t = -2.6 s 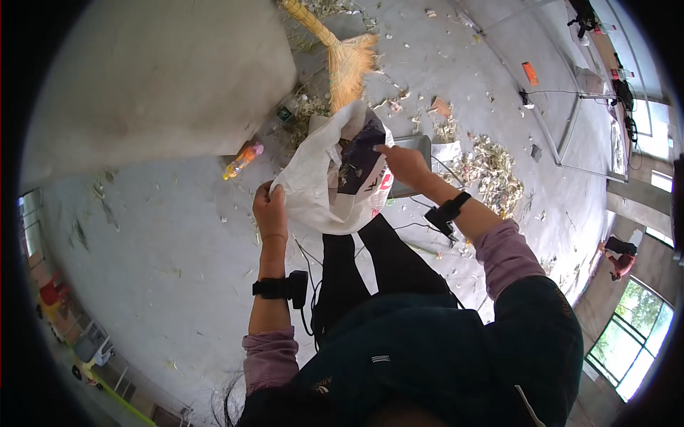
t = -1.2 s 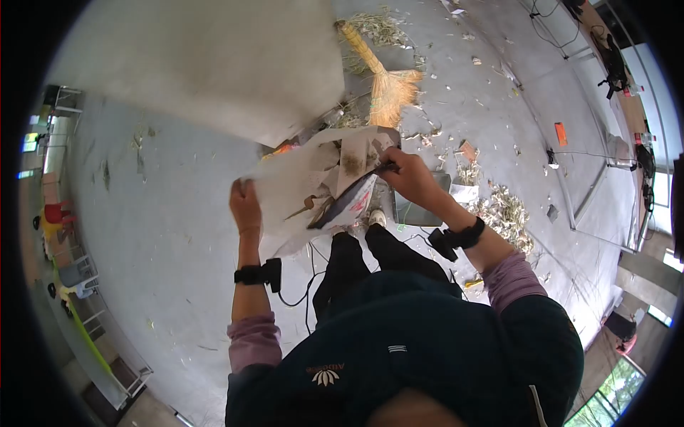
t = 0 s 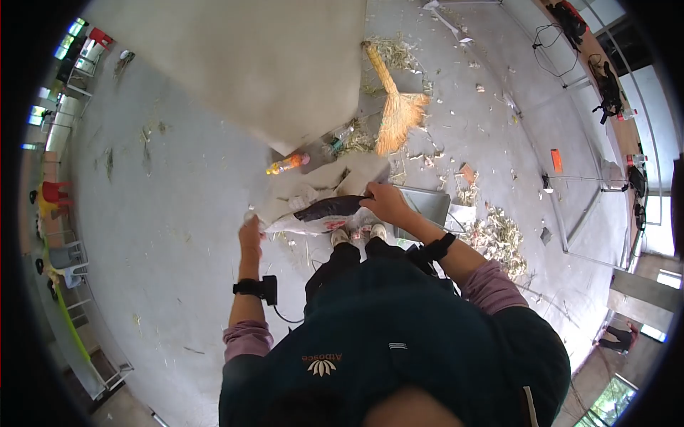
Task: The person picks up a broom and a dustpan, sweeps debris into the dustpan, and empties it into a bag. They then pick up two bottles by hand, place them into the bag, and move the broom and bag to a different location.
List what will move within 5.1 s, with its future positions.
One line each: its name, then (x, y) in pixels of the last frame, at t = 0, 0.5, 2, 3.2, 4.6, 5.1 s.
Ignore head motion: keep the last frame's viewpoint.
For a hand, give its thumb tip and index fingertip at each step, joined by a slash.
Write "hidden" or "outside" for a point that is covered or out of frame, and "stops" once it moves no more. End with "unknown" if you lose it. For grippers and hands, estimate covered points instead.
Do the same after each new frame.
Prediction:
white printed woven sack: (321, 197) (292, 196) (221, 265) (247, 203) (272, 215) (275, 214)
orange plastic bottle: (286, 164) (286, 164) (286, 164) (286, 164) (325, 166) (344, 152)
left hand: (253, 214)/(259, 219) (257, 230)/(270, 242) (177, 290)/(185, 281) (265, 196)/(261, 190) (301, 199)/(300, 195) (303, 201)/(303, 197)
right hand: (362, 205)/(370, 198) (332, 215)/(338, 209) (328, 201)/(330, 197) (311, 187)/(315, 178) (316, 172)/(320, 171) (343, 153)/(348, 144)

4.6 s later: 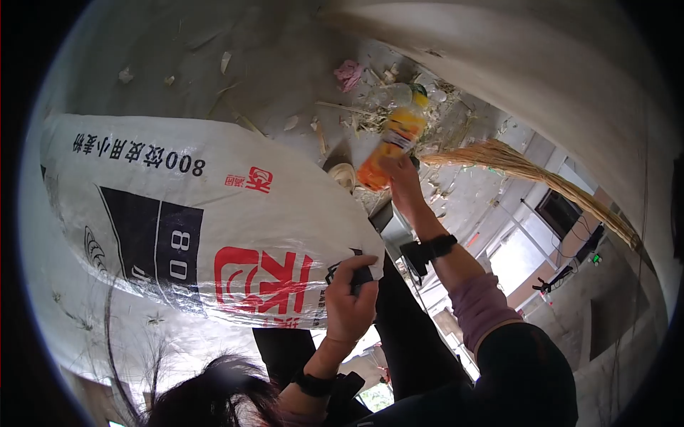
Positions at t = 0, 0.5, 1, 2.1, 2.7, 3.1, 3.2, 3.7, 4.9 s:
white printed woven sack: (208, 219) (219, 219) (226, 220) (249, 220) (237, 236) (230, 254) (232, 260) (199, 270) (237, 232)
orange plastic bottle: (392, 142) (406, 117) (401, 115) (375, 116) (426, 222) (417, 271) hidden hidden hidden
clear bottle with green label: (398, 94) (398, 94) (414, 85) (400, 91) (433, 182) (413, 242) hidden hidden hidden
left hand: (368, 281)/(369, 260) (362, 278)/(364, 260) (357, 280)/(362, 260) (363, 278)/(364, 258) (372, 273)/(363, 259) (404, 295)/(393, 278) (410, 305)/(400, 288) (424, 354)/(414, 338) (399, 320)/(388, 300)
right hand: (385, 157)/(382, 150) (422, 138)/(433, 127) (414, 143)/(434, 108) (367, 146)/(401, 128) (437, 249)/(455, 211) (429, 274)/(428, 230) (406, 267)/(401, 222) (314, 282)/(294, 242) (369, 267)/(361, 242)

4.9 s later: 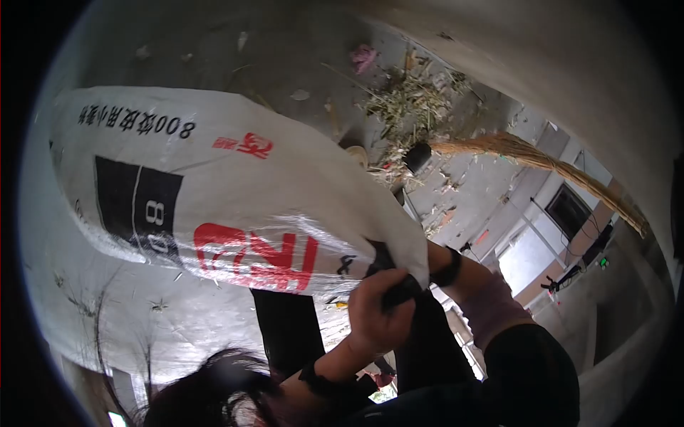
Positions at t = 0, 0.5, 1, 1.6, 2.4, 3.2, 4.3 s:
white printed woven sack: (235, 192) (276, 186) (250, 182) (239, 186) (232, 184) (121, 344) hidden
small black cup: (417, 156) (417, 156) (360, 83) (419, 204) hidden hidden hidden
crumpled pink wad: (363, 58) (363, 58) (364, 55) (434, 211) hidden hidden hidden
left hand: (409, 298)/(396, 273) (388, 278)/(381, 258) (388, 274)/(383, 255) (390, 279)/(382, 256) (394, 300)/(380, 277) (334, 423)/(326, 415) unknown
right hand: (377, 244)/(368, 217) (417, 149)/(415, 157) (365, 101)/(369, 65) (421, 222)/(410, 197) (325, 227)/(319, 197) (391, 253)/(412, 216) unknown

